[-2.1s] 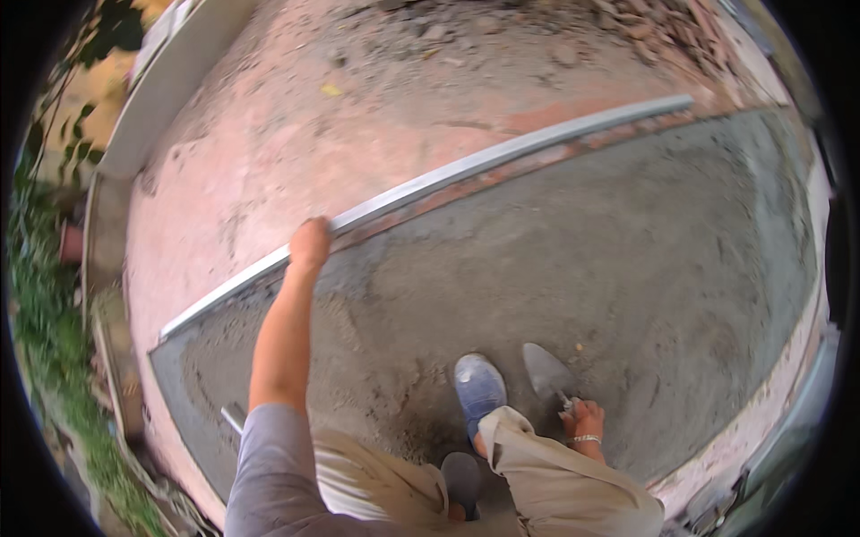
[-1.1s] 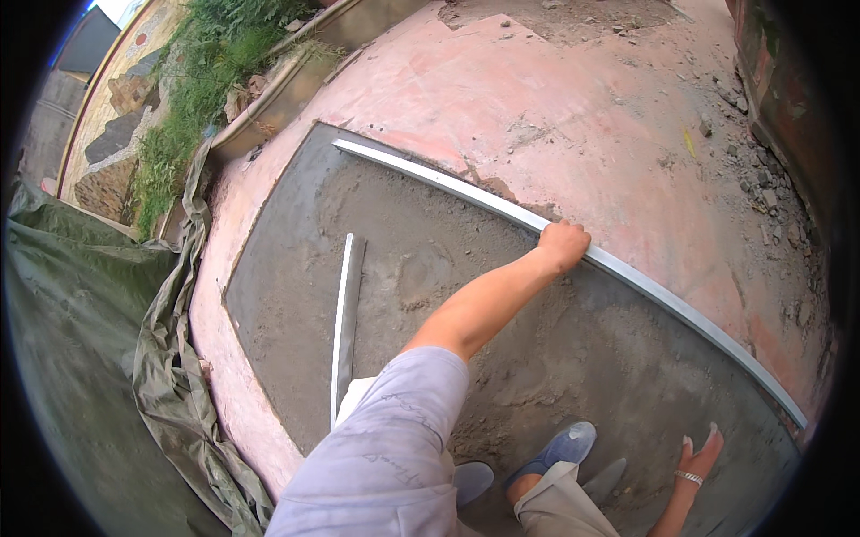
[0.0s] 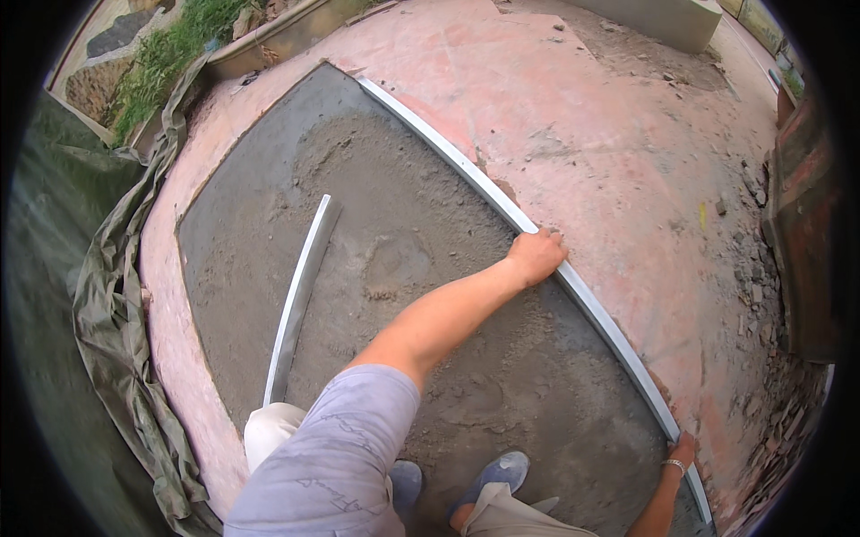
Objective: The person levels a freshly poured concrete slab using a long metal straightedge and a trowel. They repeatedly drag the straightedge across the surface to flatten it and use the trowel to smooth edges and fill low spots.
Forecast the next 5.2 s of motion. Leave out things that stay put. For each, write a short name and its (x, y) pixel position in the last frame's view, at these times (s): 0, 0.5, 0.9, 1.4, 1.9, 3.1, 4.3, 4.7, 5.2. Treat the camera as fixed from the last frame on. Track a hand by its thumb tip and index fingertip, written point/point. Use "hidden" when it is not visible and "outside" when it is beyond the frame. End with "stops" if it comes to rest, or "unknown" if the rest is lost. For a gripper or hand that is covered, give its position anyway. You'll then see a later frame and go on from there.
long aluminium straightedge: (575, 286) (580, 290) (554, 259) (545, 259) (565, 289) (587, 260) (593, 260) (577, 290) (582, 293)
left hand: (551, 258)/(554, 255) (555, 263)/(558, 261) (526, 229)/(528, 229) (513, 228)/(513, 229) (543, 265)/(545, 265) (472, 249)/(468, 242) (564, 243)/(575, 223) (556, 263)/(563, 260) (623, 368)/(630, 361)
right hand: (670, 450)/(684, 435) (672, 451)/(687, 436) (664, 434)/(676, 419) (660, 429)/(673, 411) (676, 457)/(688, 441) (681, 435)/(694, 420) (683, 436)/(696, 419) (677, 460)/(691, 442) (672, 475)/(687, 454)

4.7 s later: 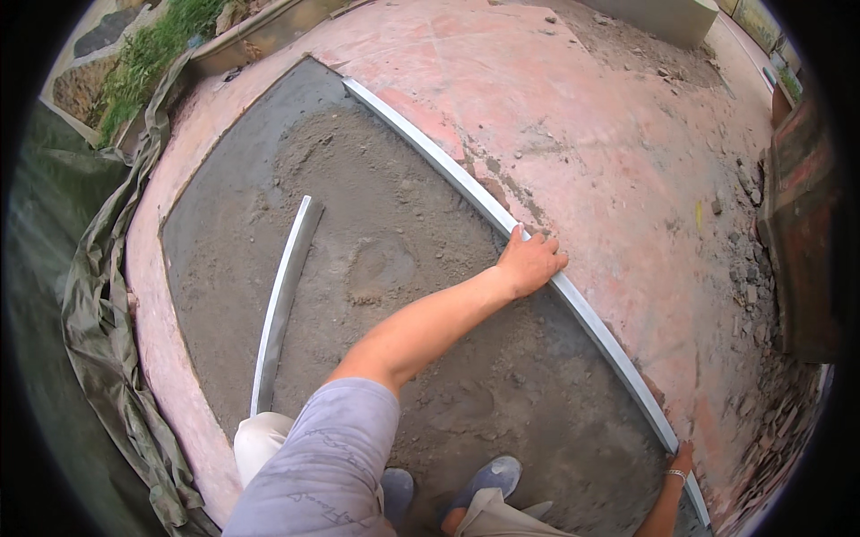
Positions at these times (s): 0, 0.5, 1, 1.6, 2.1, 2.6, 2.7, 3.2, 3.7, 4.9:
long aluminium straightedge: (568, 291) (574, 295) (578, 307) (527, 310) (586, 321) (560, 286) (551, 273) (529, 245) (516, 236) (524, 246)
left hand: (548, 266)/(556, 263) (617, 375)/(624, 367) (618, 379)/(623, 373) (576, 384)/(576, 361) (571, 324)/(578, 307) (536, 277)/(546, 260) (520, 259)/(530, 241) (546, 272)/(549, 269) (493, 215)/(496, 212) (505, 230)/(507, 229)
right hand: (670, 459)/(684, 442) (666, 476)/(681, 455) (663, 478)/(680, 460) (656, 487)/(670, 473) (657, 453)/(672, 434) (653, 439)/(667, 424) (660, 451)/(673, 437) (651, 426)/(663, 409) (622, 384)/(634, 363) (633, 395)/(642, 376)

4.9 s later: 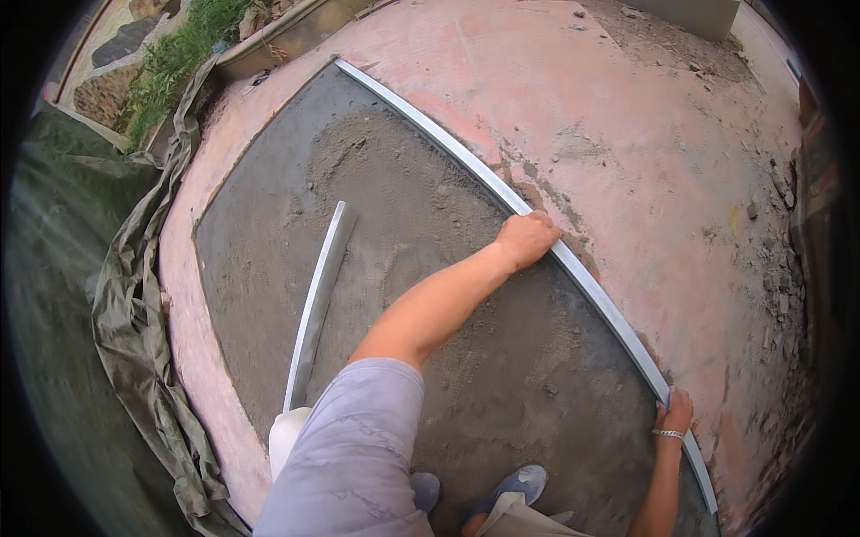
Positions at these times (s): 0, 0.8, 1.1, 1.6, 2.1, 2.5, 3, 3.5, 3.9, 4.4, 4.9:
long aluminium straightedge: (562, 252) (559, 262) (580, 279) (646, 371) (650, 383) (643, 370) (663, 385) (679, 410) (671, 387) (691, 438) outside
pointed trowel with wooden handle: (559, 517) (559, 517) (559, 517) (559, 517) (559, 517) (559, 517) (559, 517) (559, 517) (536, 534) outside hidden
left hand: (542, 237)/(544, 235) (535, 238)/(536, 236) (524, 224)/(532, 218) (558, 270)/(577, 256) (573, 286)/(591, 274) (565, 275)/(582, 262) (621, 340)/(638, 326) (654, 386)/(671, 373) (617, 323)/(633, 310) (629, 357)/(645, 337) (629, 497)/(642, 475)
right hand: (662, 407)/(673, 387) (654, 404)/(666, 385) (650, 395)/(661, 379) (672, 422)/(675, 412) (661, 467)/(682, 458) outside outside outside (511, 534)/(520, 533) outside unknown

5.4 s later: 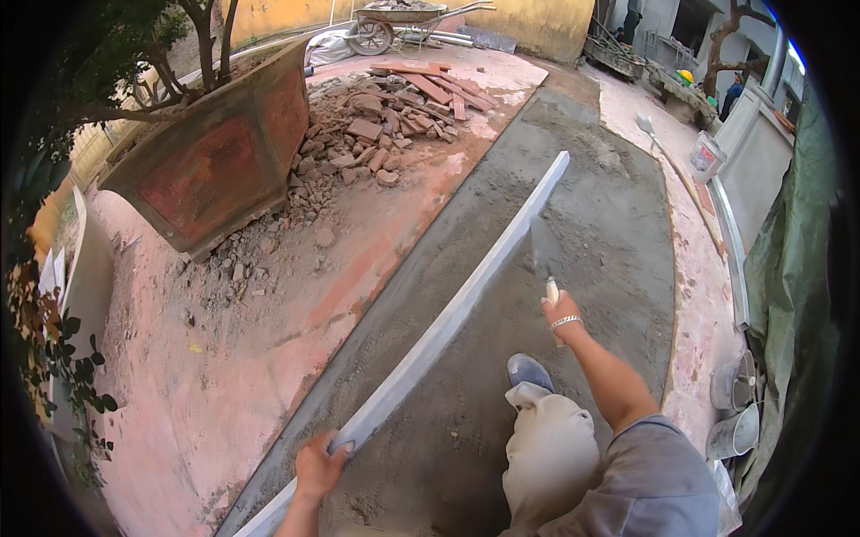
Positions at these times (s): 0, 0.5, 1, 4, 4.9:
long aluminium straightedge: (414, 367) (399, 246) (396, 237) (347, 271) (369, 242)
pointed trowel with wooden handle: (547, 263) (542, 245) (545, 232) hidden (545, 231)
left hand: (348, 448)/(336, 437) (361, 298)/(351, 289) (377, 267)/(369, 258) (343, 295)/(332, 284) (340, 299)/(332, 291)
right hand: (543, 301)/(556, 300) (541, 283)/(550, 278) (545, 272)/(554, 264) unknown

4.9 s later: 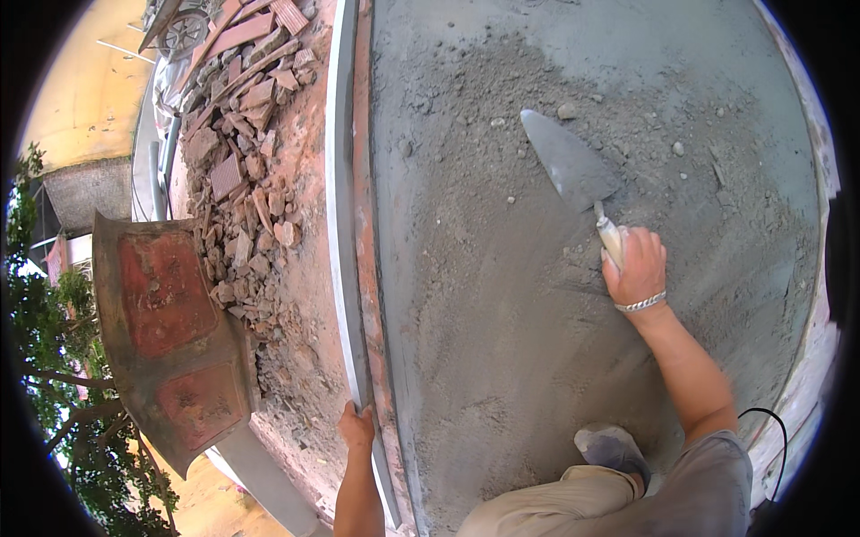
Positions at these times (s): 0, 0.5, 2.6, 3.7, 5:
long aluminium straightedge: (347, 302) (354, 287) (372, 397) (348, 304) (351, 320)
pointed trowel with wooden handle: (582, 177) (584, 182) (636, 187) (672, 210) (426, 81)
left hand: (368, 410)/(355, 408) (370, 403)/(359, 401) (390, 485)/(376, 479) (361, 365)/(344, 362) (363, 364)/(347, 366)
right hand: (610, 257)/(622, 230) (610, 259)/(622, 232) (633, 230)/(641, 226) (656, 238)/(660, 244) (432, 118)/(456, 104)

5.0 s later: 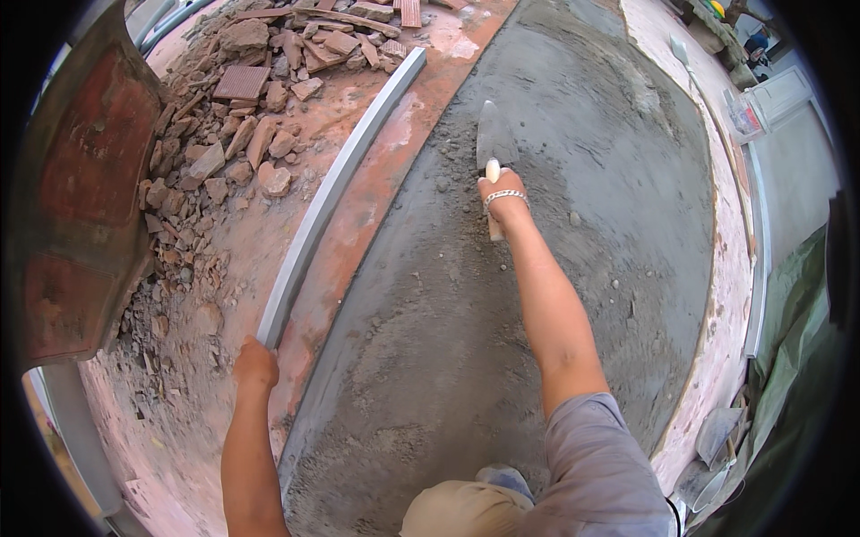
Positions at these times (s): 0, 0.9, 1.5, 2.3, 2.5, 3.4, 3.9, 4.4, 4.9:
long aluminium straightedge: (279, 302) (280, 303) (279, 307) (277, 310) (276, 308) (281, 293) (281, 299) (272, 320) (252, 402)
pointed trowel with wooden handle: (492, 150) (432, 243) (454, 312) (443, 247) (415, 250) (473, 173) (447, 158) (403, 283) (371, 448)
left hand: (273, 354)/(252, 349) (273, 353)/(252, 347) (267, 354)/(252, 346) (267, 356)/(253, 346) (268, 355)/(253, 346) (272, 354)/(251, 347) (269, 354)/(254, 347) (271, 346)/(256, 338) (248, 452)/(234, 443)
right hand: (479, 178)/(495, 179) (441, 269)/(452, 273) (468, 355)/(482, 352) (446, 276)/(451, 289) (420, 277)/(429, 286) (461, 180)/(457, 193) (443, 170)/(444, 185) (405, 307)/(414, 314) (398, 462)/(412, 456)

